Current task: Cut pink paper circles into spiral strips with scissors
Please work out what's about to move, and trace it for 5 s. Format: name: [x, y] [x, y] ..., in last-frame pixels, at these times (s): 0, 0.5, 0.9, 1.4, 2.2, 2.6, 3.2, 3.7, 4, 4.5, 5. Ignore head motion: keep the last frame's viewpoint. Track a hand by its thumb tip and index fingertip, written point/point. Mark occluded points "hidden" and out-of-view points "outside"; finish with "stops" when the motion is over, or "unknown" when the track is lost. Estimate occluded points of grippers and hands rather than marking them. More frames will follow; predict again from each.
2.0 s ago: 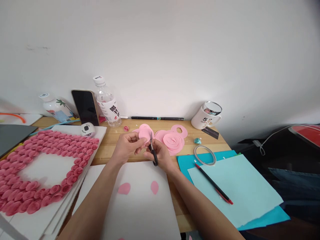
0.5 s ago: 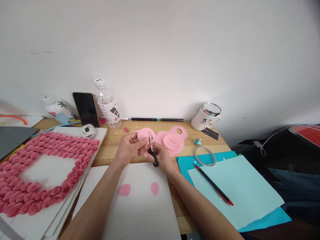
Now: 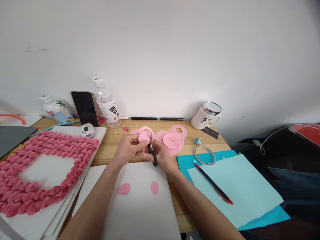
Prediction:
left hand: [149, 142]/[143, 148] [149, 141]/[142, 148] [147, 140]/[141, 146] [145, 138]/[140, 142] [149, 139]/[144, 146] [149, 140]/[143, 147] [148, 139]/[142, 146] [145, 137]/[141, 141] [144, 135]/[141, 139] [149, 140]/[144, 148] [149, 140]/[145, 147]

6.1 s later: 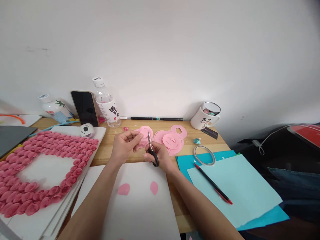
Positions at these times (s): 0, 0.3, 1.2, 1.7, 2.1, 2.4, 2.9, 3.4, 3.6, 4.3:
black-handled scissors: [151, 149] [152, 150] [152, 150] [167, 140] [165, 140] [162, 141] [160, 143] [178, 137] [186, 136] [172, 139]
pink paper circle: [145, 135] [145, 133] [145, 134] [143, 136] [143, 136] [144, 136] [140, 135] [164, 129] [177, 127] [174, 136]
petal-shaped pink paper scrap: hidden hidden hidden [143, 147] [133, 200] stops
left hand: [143, 136]/[140, 139] [143, 135]/[141, 139] [148, 139]/[143, 147] [146, 152]/[143, 155] [139, 141]/[141, 138] [140, 144]/[145, 143] [140, 140]/[145, 140] [142, 140]/[149, 135] [143, 142]/[142, 133] [142, 143]/[141, 138]
right hand: [142, 157]/[147, 152] [142, 157]/[147, 152] [142, 157]/[147, 151] [158, 137]/[163, 135] [157, 138]/[162, 134] [153, 140]/[159, 135] [149, 143]/[156, 135] [169, 133]/[173, 133] [180, 131]/[183, 129] [167, 134]/[171, 131]

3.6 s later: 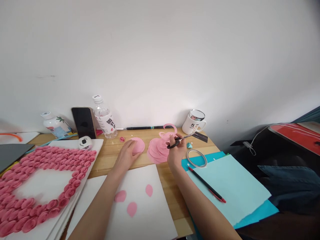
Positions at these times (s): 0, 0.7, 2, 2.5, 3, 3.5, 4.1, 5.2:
black-handled scissors: [178, 141] [165, 145] [152, 150] [154, 149] stops
pink paper circle: [169, 133] [167, 141] stops
left hand: [140, 151]/[138, 142] [139, 151]/[138, 147] [136, 152]/[136, 154] [136, 152]/[138, 155] [136, 151]/[136, 156] [136, 151]/[135, 156] [136, 153]/[136, 154] [136, 149]/[137, 152]
right hand: [172, 137]/[175, 135] [160, 140]/[164, 138] [144, 151]/[147, 147] [147, 149]/[149, 146] [146, 149]/[149, 146] [146, 148]/[148, 148] [148, 145]/[150, 146] [149, 145]/[149, 145]

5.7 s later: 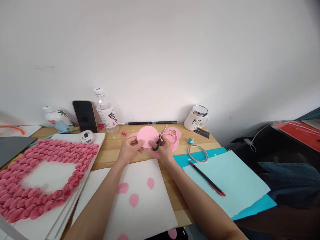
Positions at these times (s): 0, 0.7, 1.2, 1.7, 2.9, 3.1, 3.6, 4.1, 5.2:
black-handled scissors: [160, 139] [149, 149] stops
pink paper circle: [148, 137] [137, 132] stops
right hand: [150, 142]/[155, 138] [140, 154]/[141, 145] [141, 153]/[143, 148] [142, 151]/[144, 148] stops

